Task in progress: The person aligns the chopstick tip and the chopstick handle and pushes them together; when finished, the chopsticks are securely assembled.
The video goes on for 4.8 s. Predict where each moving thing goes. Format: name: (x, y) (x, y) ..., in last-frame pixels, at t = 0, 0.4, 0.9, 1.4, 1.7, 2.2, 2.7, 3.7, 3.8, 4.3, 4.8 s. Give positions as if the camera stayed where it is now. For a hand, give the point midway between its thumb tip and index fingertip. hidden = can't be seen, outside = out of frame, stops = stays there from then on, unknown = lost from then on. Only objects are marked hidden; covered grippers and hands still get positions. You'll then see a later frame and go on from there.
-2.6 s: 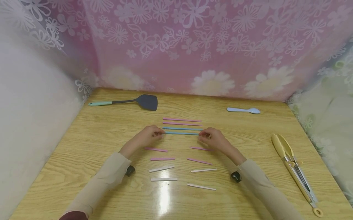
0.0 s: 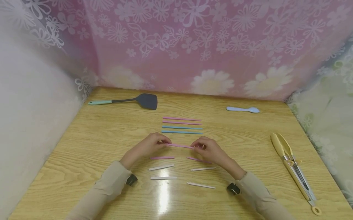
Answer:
pink chopstick handle: (171, 145) (172, 146) (173, 144) (173, 144) (174, 143) (174, 140) (174, 137) stops
pink chopstick tip: (191, 147) (194, 146) (193, 145) (193, 145) (194, 145) (193, 142) (192, 139) stops
left hand: (174, 145) (175, 145) (176, 143) (177, 143) (177, 142) (178, 140) (178, 137) (171, 137) stops
right hand: (196, 149) (196, 147) (195, 146) (195, 146) (196, 145) (197, 143) (197, 139) stops

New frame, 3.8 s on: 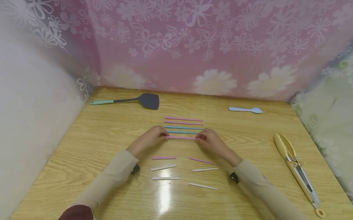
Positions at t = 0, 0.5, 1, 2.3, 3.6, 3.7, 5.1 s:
pink chopstick handle: (164, 158) (164, 158) (164, 158) (166, 158) (174, 153) (174, 153) (176, 148)
pink chopstick tip: (201, 161) (201, 161) (201, 161) (200, 161) (195, 153) (195, 153) (195, 149)
left hand: (173, 138) (173, 137) (173, 137) (168, 158) (177, 153) (177, 153) (179, 148)
right hand: (200, 139) (200, 139) (200, 139) (204, 161) (199, 154) (198, 155) (196, 150)

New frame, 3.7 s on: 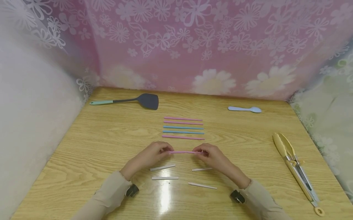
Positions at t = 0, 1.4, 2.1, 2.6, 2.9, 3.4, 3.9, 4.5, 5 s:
pink chopstick handle: (173, 152) (175, 147) (174, 145) stops
pink chopstick tip: (194, 152) (194, 148) (194, 147) stops
left hand: (176, 152) (178, 148) (177, 145) (177, 143) (174, 141) (171, 142) (171, 143) (171, 143) (171, 162)
right hand: (197, 154) (196, 149) (197, 147) (201, 148) (202, 144) (200, 144) (200, 145) (202, 145) (204, 162)

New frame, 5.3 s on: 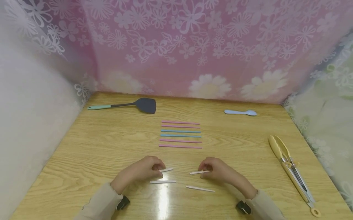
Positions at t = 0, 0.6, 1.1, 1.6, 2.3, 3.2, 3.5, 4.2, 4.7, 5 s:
white chopstick handle: (162, 171) (162, 171) (167, 166) (171, 162) (172, 160) (173, 156) (172, 155) (171, 153) stops
white chopstick tip: (202, 172) (201, 174) (195, 167) (193, 164) (194, 160) (193, 157) (192, 156) stops
left hand: (167, 172) (167, 173) (172, 166) (176, 162) (176, 161) (176, 156) (175, 155) (174, 152) (170, 153) (170, 152)
right hand: (203, 173) (204, 176) (199, 169) (196, 166) (196, 162) (195, 159) (194, 157) (199, 156) stops

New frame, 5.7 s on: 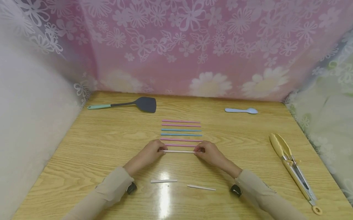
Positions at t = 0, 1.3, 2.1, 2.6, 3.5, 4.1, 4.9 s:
white chopstick handle: (164, 181) (166, 181) (169, 177) (173, 174) (173, 166) (174, 162) (172, 160)
white chopstick tip: (201, 188) (199, 187) (195, 180) (195, 176) (194, 167) (194, 164) (193, 162)
left hand: (170, 151) (172, 179) (173, 178) (176, 174) (178, 167) (178, 162) (177, 161)
right hand: (198, 153) (201, 185) (200, 182) (198, 178) (197, 168) (196, 166) (197, 162)

